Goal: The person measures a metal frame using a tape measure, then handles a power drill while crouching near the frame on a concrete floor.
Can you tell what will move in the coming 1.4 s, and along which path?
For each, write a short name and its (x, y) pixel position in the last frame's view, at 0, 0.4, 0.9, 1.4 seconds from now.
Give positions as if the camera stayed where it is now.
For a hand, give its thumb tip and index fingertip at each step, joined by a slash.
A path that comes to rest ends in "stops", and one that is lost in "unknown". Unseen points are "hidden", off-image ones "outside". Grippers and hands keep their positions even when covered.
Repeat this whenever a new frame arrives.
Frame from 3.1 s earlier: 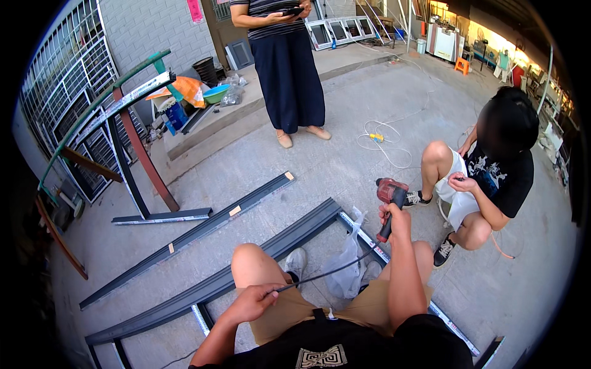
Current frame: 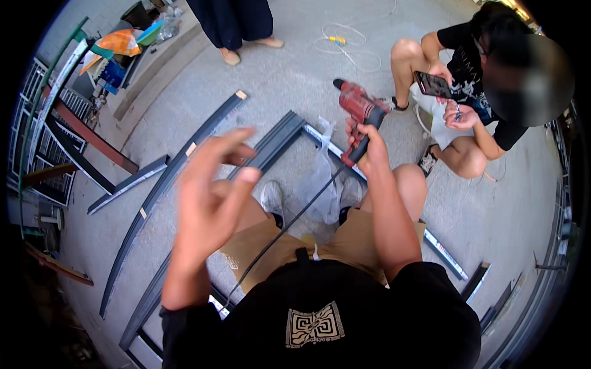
red power drill: (361, 109) (352, 85) (299, 102) (323, 166)
black drill power cord: (297, 217) (291, 180) (259, 168) (288, 210)
left hand: (222, 190)/(216, 144) (272, 219)/(274, 202) (225, 177)/(229, 170) (245, 187)/(247, 184)
right hand: (356, 129)/(349, 123) (352, 103)/(347, 91) (291, 117)/(290, 108) (325, 178)/(322, 171)

